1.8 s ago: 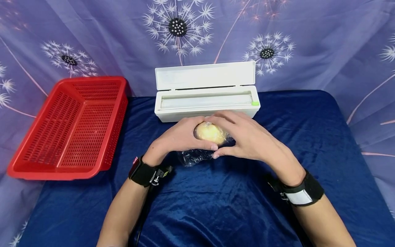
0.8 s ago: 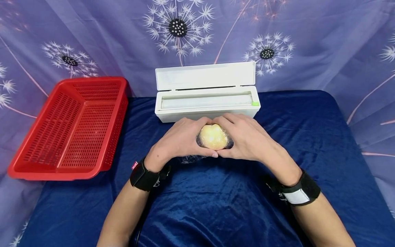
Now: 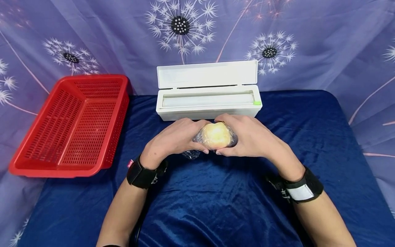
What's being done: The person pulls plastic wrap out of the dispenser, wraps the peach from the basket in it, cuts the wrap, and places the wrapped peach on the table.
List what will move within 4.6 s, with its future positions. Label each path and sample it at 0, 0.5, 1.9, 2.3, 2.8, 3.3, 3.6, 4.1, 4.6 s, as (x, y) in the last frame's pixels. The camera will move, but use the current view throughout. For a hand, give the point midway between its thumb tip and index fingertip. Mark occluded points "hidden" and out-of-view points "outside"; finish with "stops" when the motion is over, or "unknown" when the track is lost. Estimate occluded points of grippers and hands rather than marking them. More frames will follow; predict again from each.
peach in clear plastic wrap: (215, 136) (216, 138) (215, 120) (211, 109) (215, 111) (221, 112) (224, 112) (224, 112) (221, 116)
left hand: (213, 139) (211, 146) (212, 127) (209, 119) (212, 120) (215, 124) (209, 114) (208, 114) (215, 121)
right hand: (218, 138) (218, 136) (222, 120) (244, 96) (231, 110) (230, 112) (236, 109) (247, 100) (238, 100)

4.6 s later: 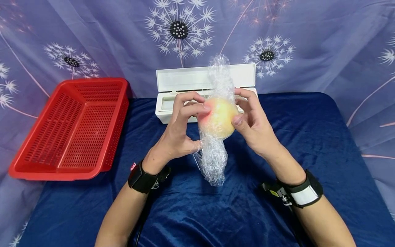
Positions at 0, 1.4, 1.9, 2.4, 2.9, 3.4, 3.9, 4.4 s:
peach in clear plastic wrap: (218, 119) (222, 109) (218, 111) (216, 113) (213, 116) (212, 117) (212, 119) (211, 122)
left hand: (213, 124) (217, 123) (218, 128) (204, 119) (204, 111) stops
right hand: (235, 103) (229, 109) (226, 110) (223, 112) (218, 115) (217, 115) (216, 116) (216, 119)

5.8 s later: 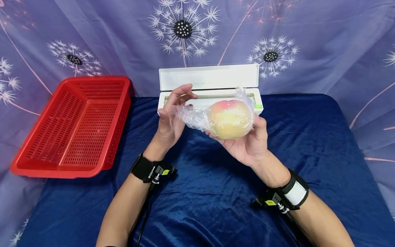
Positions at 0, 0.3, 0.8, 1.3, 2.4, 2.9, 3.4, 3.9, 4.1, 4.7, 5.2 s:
peach in clear plastic wrap: (231, 119) (239, 123) (234, 127) (225, 128) (212, 124) (211, 124) (210, 125) (209, 127) (211, 127) (208, 125) (211, 130)
left hand: (182, 98) (204, 114) (207, 118) (207, 117) (214, 107) (215, 106) (214, 110) (210, 111) (208, 111) (206, 125) (208, 131)
right hand: (237, 108) (246, 114) (240, 119) (233, 120) (215, 122) (215, 121) (214, 122) (211, 129) (210, 128) (219, 125) (223, 131)

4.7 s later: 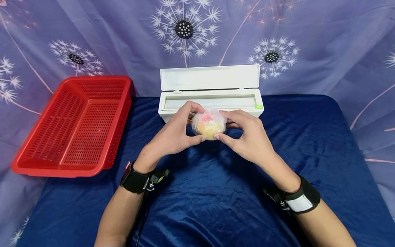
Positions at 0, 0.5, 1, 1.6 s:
peach in clear plastic wrap: (209, 125) (212, 131) (212, 134) (214, 133)
left hand: (206, 125) (209, 131) (210, 134) (211, 130)
right hand: (220, 125) (223, 131) (223, 136) (224, 135)

